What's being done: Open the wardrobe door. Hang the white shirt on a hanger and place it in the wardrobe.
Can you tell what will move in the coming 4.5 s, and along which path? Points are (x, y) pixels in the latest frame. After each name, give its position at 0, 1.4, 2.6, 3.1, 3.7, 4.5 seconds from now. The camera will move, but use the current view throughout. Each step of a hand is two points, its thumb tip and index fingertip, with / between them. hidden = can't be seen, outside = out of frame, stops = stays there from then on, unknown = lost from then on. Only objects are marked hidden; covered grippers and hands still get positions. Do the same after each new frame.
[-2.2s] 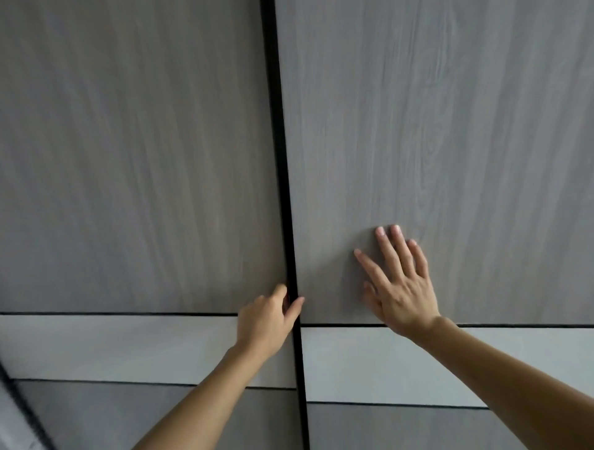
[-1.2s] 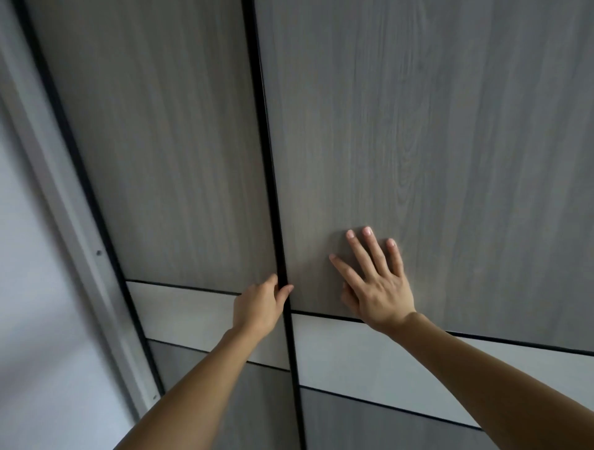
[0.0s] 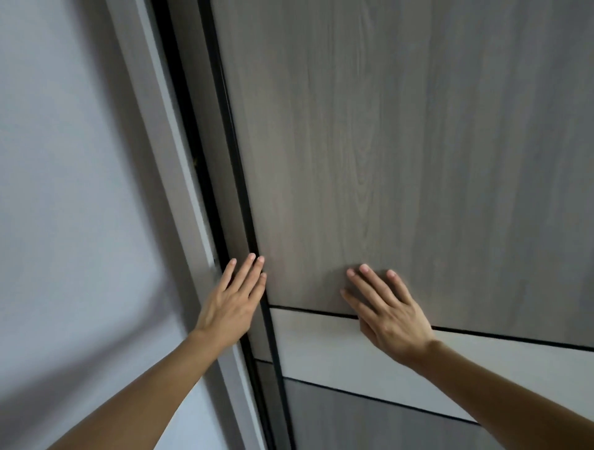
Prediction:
gray sliding wardrobe door: (422, 241) outside hidden hidden hidden hidden
left hand: (243, 303)/(256, 269) outside unknown

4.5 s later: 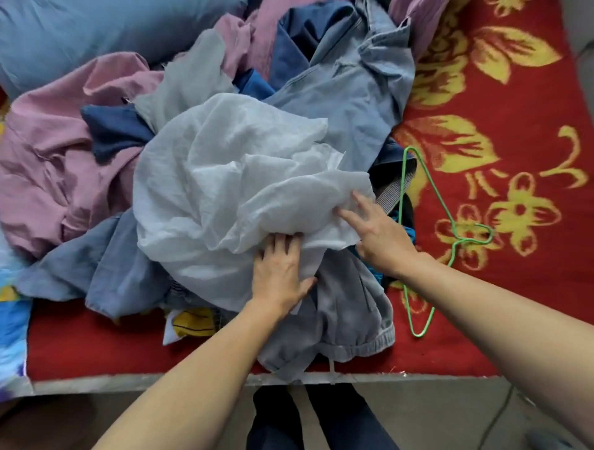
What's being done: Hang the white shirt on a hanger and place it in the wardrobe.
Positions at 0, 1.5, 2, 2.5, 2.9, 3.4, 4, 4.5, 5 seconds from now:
white shirt: (246, 199) outside hidden outside (326, 345) (335, 314) (314, 314) (281, 341) (259, 347)
green wire hanger: (436, 239) (436, 239) (436, 239) (436, 239) (436, 239) (424, 229) (450, 154) (280, 284) (251, 288)

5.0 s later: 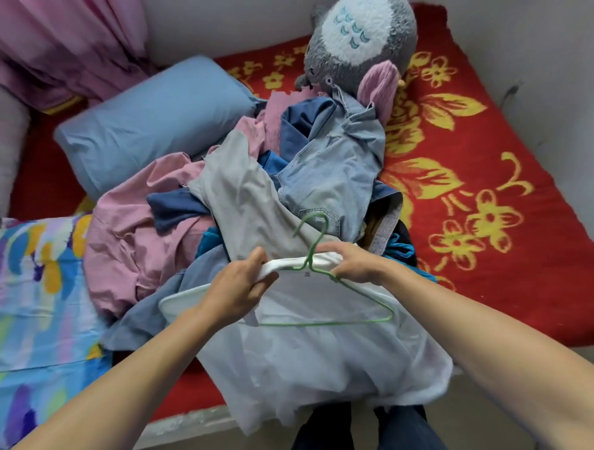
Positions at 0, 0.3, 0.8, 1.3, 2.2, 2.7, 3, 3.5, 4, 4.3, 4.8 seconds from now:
white shirt: (316, 348) (311, 343) (331, 313) (313, 270) (260, 354) hidden hidden hidden hidden hidden hidden
green wire hanger: (311, 292) (293, 280) (313, 224) (307, 106) hidden hidden hidden hidden hidden hidden hidden
left hand: (278, 274)/(264, 268) (265, 258)/(242, 253) (271, 199)/(248, 209) (246, 67)/(209, 92) unknown
right hand: (330, 277)/(312, 259) (365, 271)/(377, 274) (447, 178)/(453, 196) (432, 90)/(442, 76) unknown

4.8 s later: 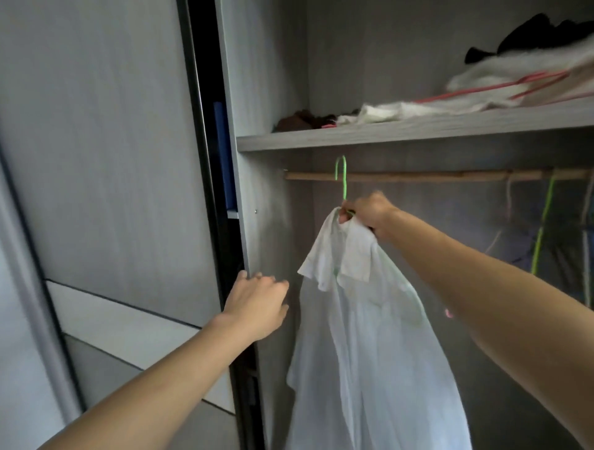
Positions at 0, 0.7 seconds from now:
white shirt: (371, 348) (296, 311)
green wire hanger: (346, 223) (298, 205)
left hand: (288, 297)/(279, 289) (236, 273)/(238, 279)
right hand: (341, 206)/(340, 219) (298, 205)/(295, 207)

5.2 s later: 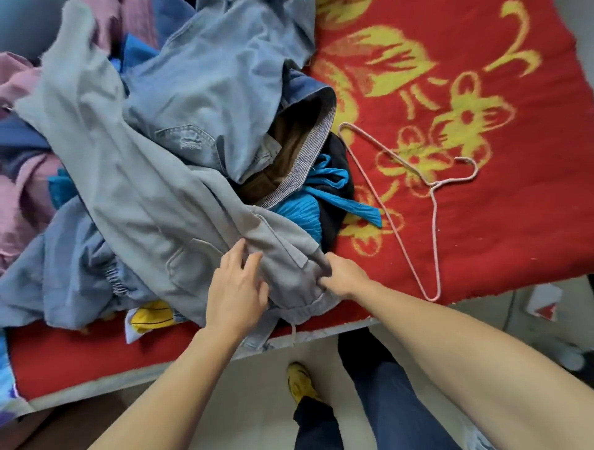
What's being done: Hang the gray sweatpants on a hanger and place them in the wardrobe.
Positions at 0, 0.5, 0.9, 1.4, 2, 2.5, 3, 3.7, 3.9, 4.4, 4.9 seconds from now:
pink wire hanger: (410, 199) (410, 199) (410, 199) (410, 199) (410, 199) (410, 199) (410, 199) (410, 199) (410, 199) (405, 201) (249, 43)
gray sweatpants: (167, 209) (130, 219) (103, 170) (111, 175) outside hidden outside (254, 324) (268, 288) (273, 271) (257, 269)
left hand: (259, 284)/(258, 256) (230, 376)/(199, 303) outside outside unknown
right hand: (319, 281)/(324, 272) (227, 203)/(191, 220) outside (195, 81)/(166, 78) unknown

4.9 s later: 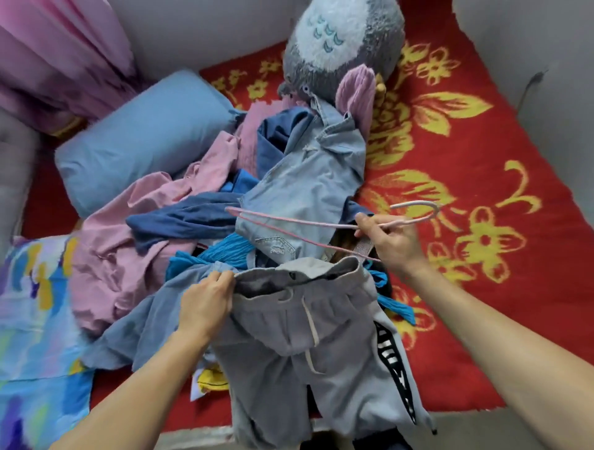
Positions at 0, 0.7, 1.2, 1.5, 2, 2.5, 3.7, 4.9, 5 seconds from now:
pink wire hanger: (348, 234) (278, 255) (248, 296) (249, 291) (241, 313) (236, 334) (218, 294) outside outside
gray sweatpants: (311, 348) (264, 355) (247, 379) (260, 363) (273, 367) (269, 378) (253, 369) outside outside
left hand: (229, 285)/(226, 290) (185, 275)/(183, 283) (204, 300)/(199, 312) (195, 301)/(190, 320) (195, 333)/(197, 348) (190, 353)/(186, 373) (171, 317)/(179, 325) outside outside
right hand: (357, 213)/(355, 235) (293, 229)/(320, 254) (241, 270)/(243, 285) (283, 271)/(294, 274) (285, 262)/(302, 242) (277, 279)/(281, 260) (267, 285)/(269, 257) outside unknown

